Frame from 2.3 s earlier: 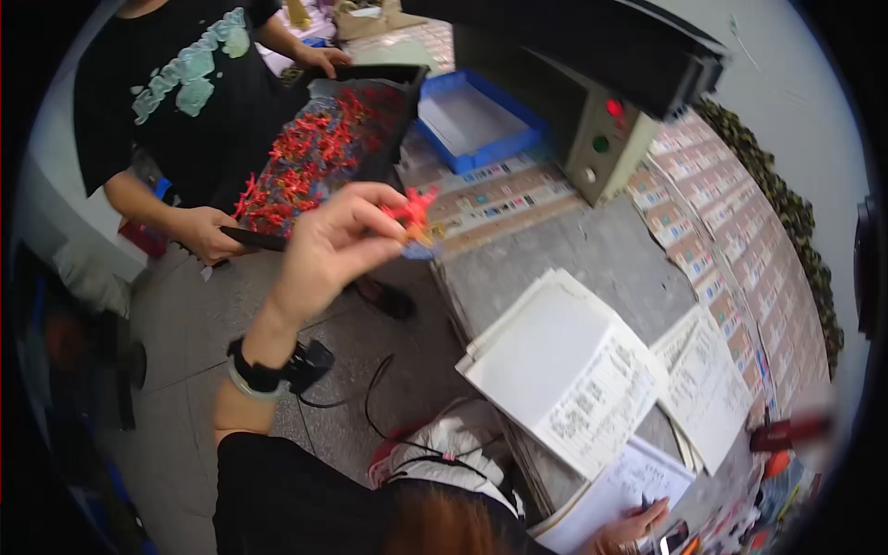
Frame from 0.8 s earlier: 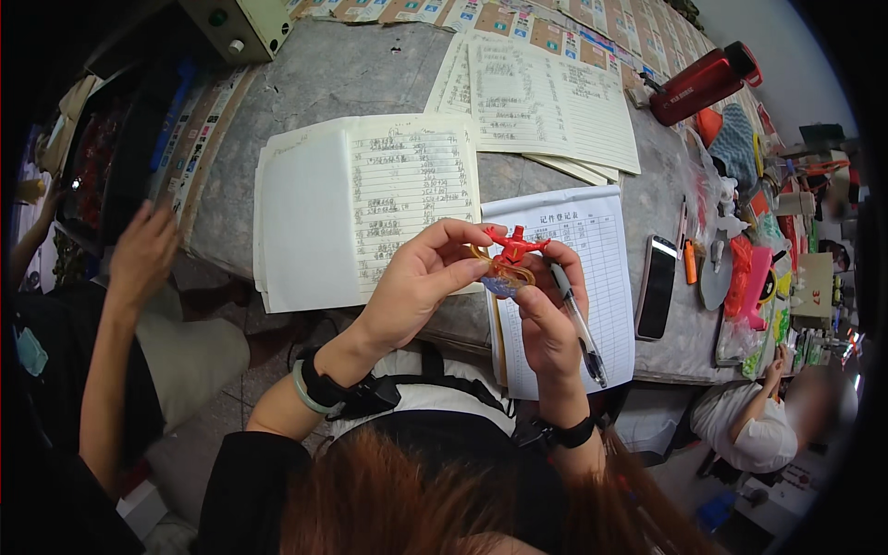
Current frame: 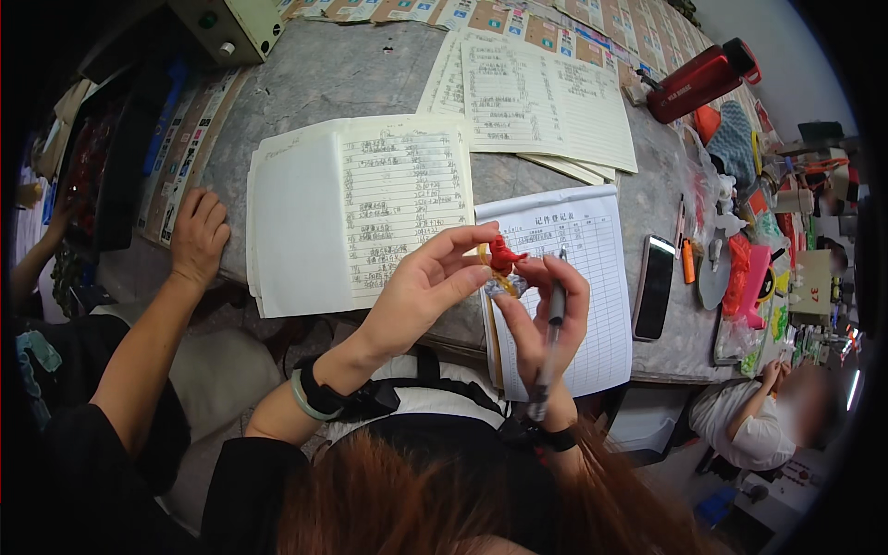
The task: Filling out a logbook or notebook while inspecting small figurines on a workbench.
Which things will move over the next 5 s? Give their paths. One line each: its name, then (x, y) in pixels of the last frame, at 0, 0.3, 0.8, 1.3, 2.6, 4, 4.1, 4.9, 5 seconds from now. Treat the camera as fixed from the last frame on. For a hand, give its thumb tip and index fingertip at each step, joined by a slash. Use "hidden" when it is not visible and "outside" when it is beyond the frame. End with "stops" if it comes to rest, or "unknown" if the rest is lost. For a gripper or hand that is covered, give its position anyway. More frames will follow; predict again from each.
small red figurine: (504, 265) (502, 272) (492, 275) (472, 277) (195, 155) (58, 169) (55, 170) hidden hidden
clear pen with black grip: (551, 340) (541, 348) (531, 346) (527, 349) (600, 322) stops
left hand: (480, 271)/(496, 235) (491, 270)/(509, 243) (478, 267)/(499, 246) (466, 276)/(474, 247) (196, 155)/(203, 147) (99, 167)/(100, 155) (96, 169)/(98, 157) (98, 180)/(93, 168) (96, 180)/(89, 168)
right hand: (499, 298)/(547, 256) (487, 303)/(550, 270) (480, 306)/(527, 276) (476, 323)/(504, 285) (606, 266)/(586, 253) (597, 261)/(585, 252) stops

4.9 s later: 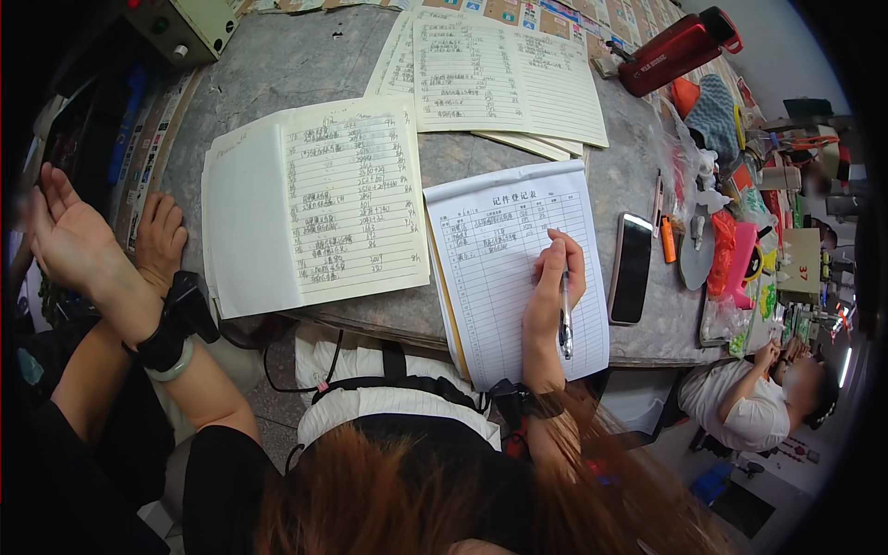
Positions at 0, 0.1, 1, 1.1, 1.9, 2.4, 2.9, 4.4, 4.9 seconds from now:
clear pen with black grip: (565, 305) (571, 308) (563, 237) (567, 239) (559, 246) (564, 246) (604, 245) (553, 137) (549, 139)
left hand: (55, 202)/(51, 190) (53, 201)/(48, 191) (463, 281)/(468, 259) (482, 292)/(491, 269) (477, 283)/(490, 250) (476, 285)/(489, 251) (474, 284)/(491, 251) (470, 276)/(486, 255) (471, 272)/(485, 253)
right hand: (560, 243)/(549, 234) (563, 243)/(551, 234) (513, 198)/(520, 218) (518, 197)/(526, 222) (515, 205)/(523, 236) (519, 206)/(525, 236) (583, 204)/(582, 231) (533, 132)/(535, 100) (525, 133)/(529, 101)

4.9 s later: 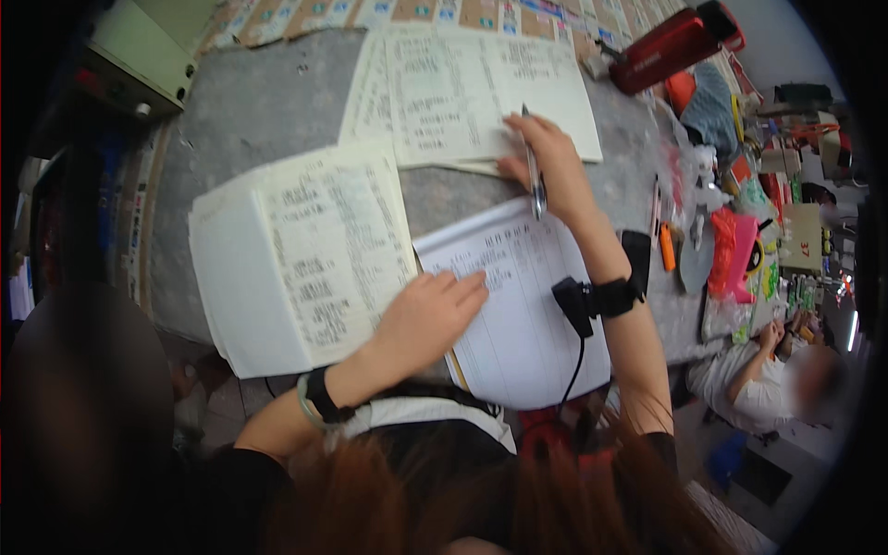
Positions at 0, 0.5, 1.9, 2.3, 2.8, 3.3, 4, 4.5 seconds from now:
clear pen with black grip: (533, 164) (573, 204) (509, 173) (508, 167) (602, 231) (574, 275) (582, 282) (583, 281)
right hand: (507, 159)/(509, 124) (543, 177)/(545, 156) (483, 167)/(489, 134) (482, 174)/(495, 126) (581, 199)/(553, 190) (546, 264)/(545, 242) (558, 242)/(557, 262) (559, 241)/(558, 261)

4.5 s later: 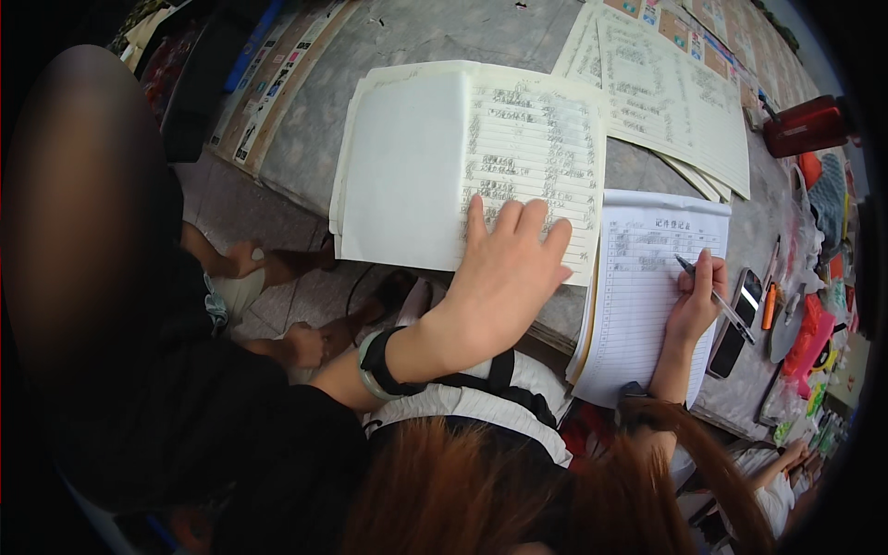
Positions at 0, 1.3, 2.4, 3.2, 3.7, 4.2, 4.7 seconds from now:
left hand: (557, 274)/(558, 232) (560, 336)/(579, 284) (557, 341)/(551, 305) (550, 297)/(533, 281) (549, 297)/(539, 280) (560, 296)/(544, 280) (596, 316)/(590, 297)
right hand: (708, 253)/(700, 272) (706, 260)/(694, 272) (701, 255)/(691, 262) (694, 255)/(686, 262) (703, 257)/(692, 263) (707, 259)/(697, 265) (708, 255)/(695, 258)

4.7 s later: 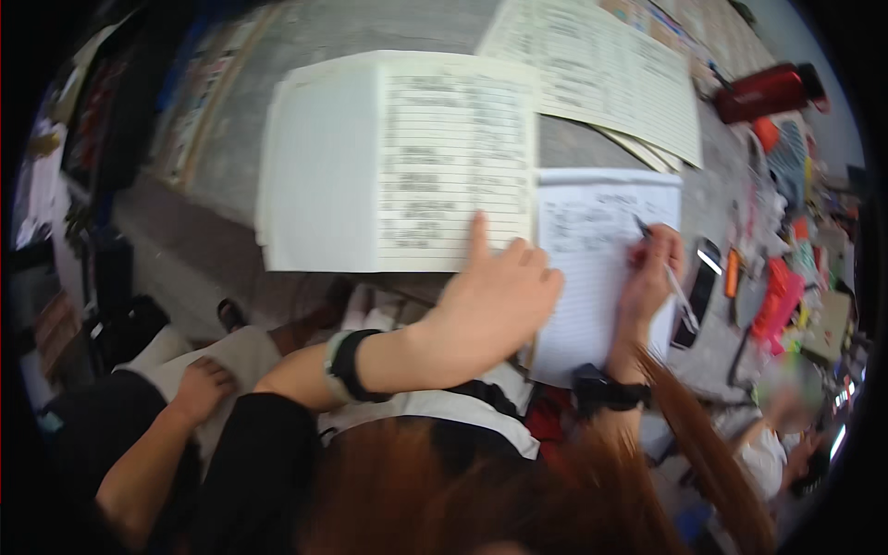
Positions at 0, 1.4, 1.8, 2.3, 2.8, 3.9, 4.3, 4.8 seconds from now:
clear pen with black grip: (669, 273) (678, 277) (682, 274) (685, 276) (689, 273) (696, 278) (693, 286) (551, 261)
left hand: (542, 303)/(533, 285) (525, 304)/(526, 279) (522, 300)/(526, 284) (516, 306)/(520, 279) (526, 302)/(525, 283) (526, 302)/(529, 287) (519, 307)/(525, 288) (481, 350)/(474, 328)
right hand: (661, 229)/(647, 233) (659, 232)/(651, 262) (660, 233)/(653, 262) (667, 233)/(659, 257) (666, 232)/(661, 258) (686, 236)/(678, 260) (682, 246)/(675, 239) (502, 240)/(546, 225)

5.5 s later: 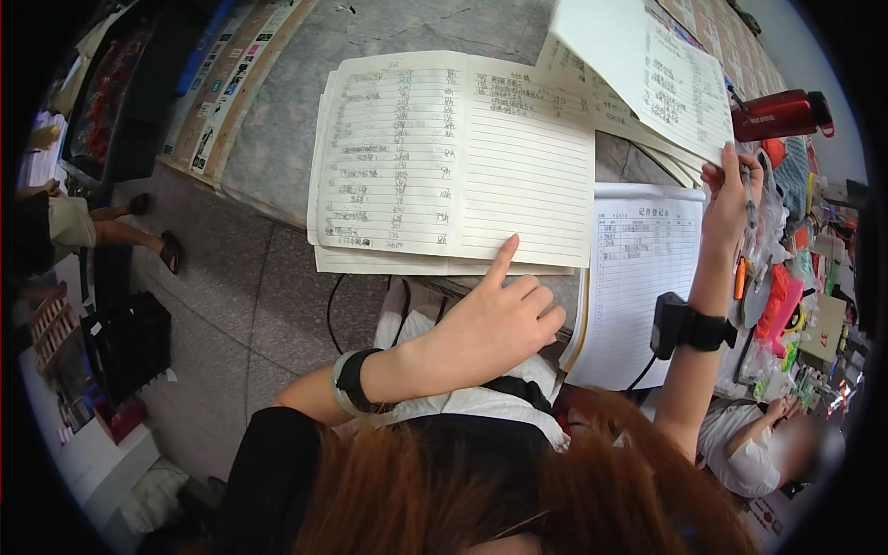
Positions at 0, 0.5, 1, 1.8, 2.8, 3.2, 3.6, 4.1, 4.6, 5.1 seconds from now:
clear pen with black grip: (748, 194) (730, 256) (675, 286) (655, 294) (660, 296) stops
handwritten ledger sheet with blank white left half: (645, 67) (637, 96) stops
left hand: (543, 337)/(543, 315) (533, 292)/(556, 240) (525, 287)/(550, 238) (570, 319)/(589, 290) stops
right hand: (731, 147)/(736, 155) (727, 215)/(724, 215) (657, 264)/(657, 249) (623, 246)/(622, 275) (632, 248)/(629, 277) stops

